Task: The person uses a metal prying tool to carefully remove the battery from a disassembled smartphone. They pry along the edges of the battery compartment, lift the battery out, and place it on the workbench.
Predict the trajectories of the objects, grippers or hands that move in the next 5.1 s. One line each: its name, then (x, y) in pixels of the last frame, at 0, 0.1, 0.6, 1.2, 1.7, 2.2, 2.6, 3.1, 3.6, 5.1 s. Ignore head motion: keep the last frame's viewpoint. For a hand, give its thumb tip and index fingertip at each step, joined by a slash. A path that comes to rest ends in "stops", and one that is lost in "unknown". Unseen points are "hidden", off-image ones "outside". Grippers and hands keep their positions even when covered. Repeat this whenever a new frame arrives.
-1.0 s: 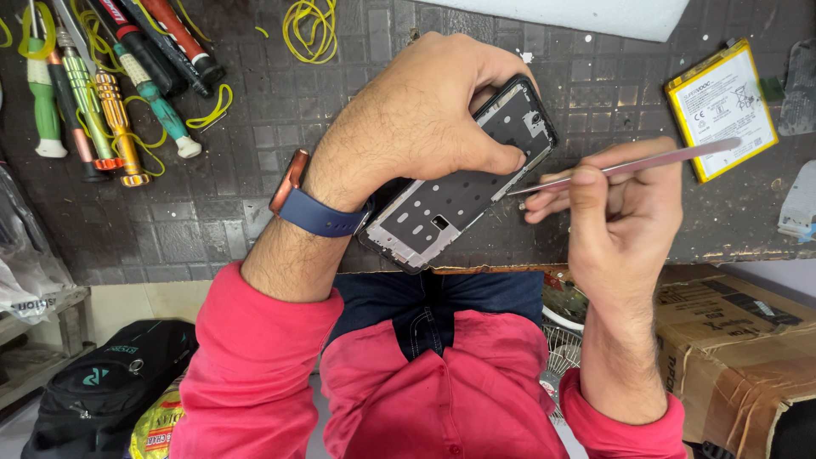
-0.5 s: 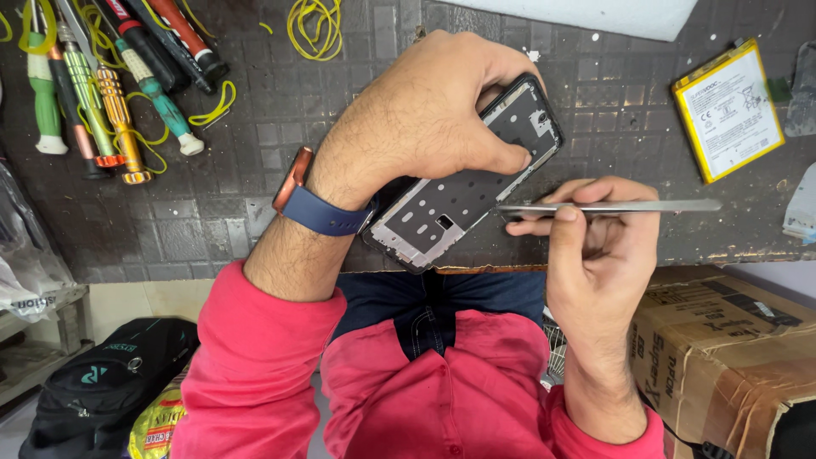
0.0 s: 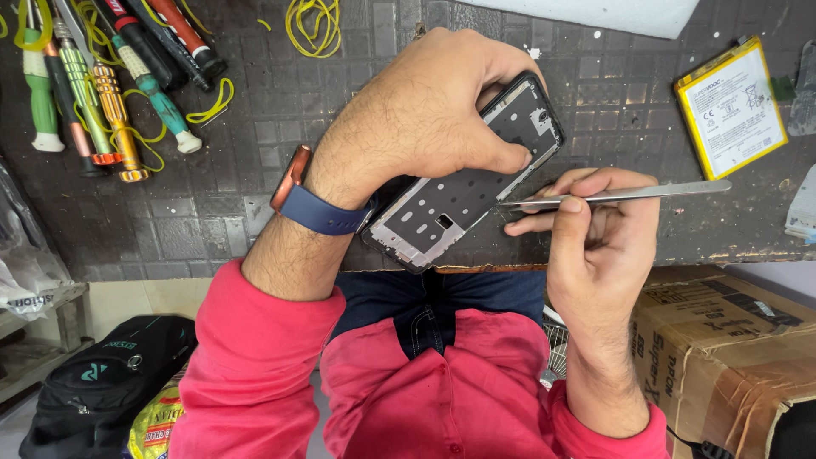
long metal tweezers (prying tool): (615, 195) (614, 194) (614, 194) (615, 194) (612, 192) (598, 197) (600, 198) (569, 219) (546, 230) (505, 270)
left hand: (515, 160)/(530, 108) (514, 161)/(530, 109) (514, 161)/(530, 109) (516, 161)/(530, 112) (516, 162)/(529, 110) (514, 163)/(527, 112) (515, 162)/(527, 112) (519, 155)/(530, 109) (514, 159)/(528, 112) (520, 155)/(523, 91)
right hand: (570, 194)/(583, 187) (569, 195)/(582, 187) (568, 195)/(584, 187) (569, 195)/(584, 186) (566, 193)/(574, 188) (551, 199)/(554, 191) (550, 199)/(555, 192) (518, 217)/(521, 212) (502, 233)/(503, 225) (484, 253)/(470, 233)

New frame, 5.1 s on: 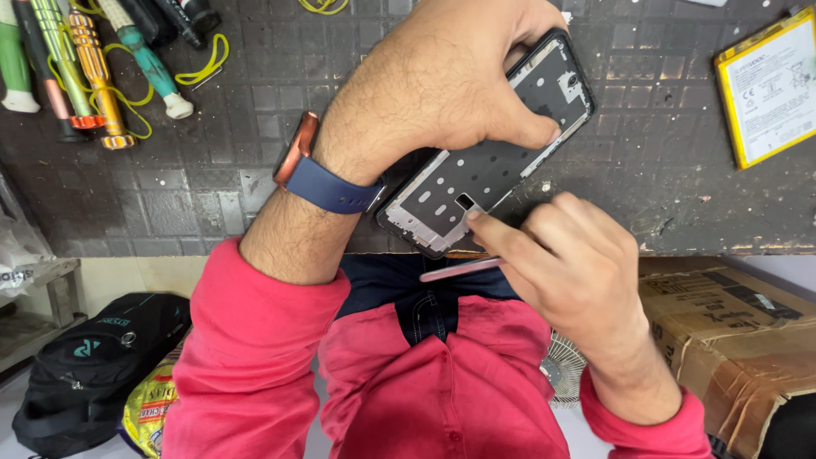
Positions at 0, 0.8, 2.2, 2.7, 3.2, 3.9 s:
long metal tweezers (prying tool): (516, 258) (488, 245) (478, 254) (531, 254) (637, 199) (565, 198)
right hand: (493, 238)/(480, 216) (485, 236)/(460, 223) (482, 244)/(458, 222) (511, 247)/(508, 221) (590, 195)/(598, 194) (519, 205)/(522, 203)

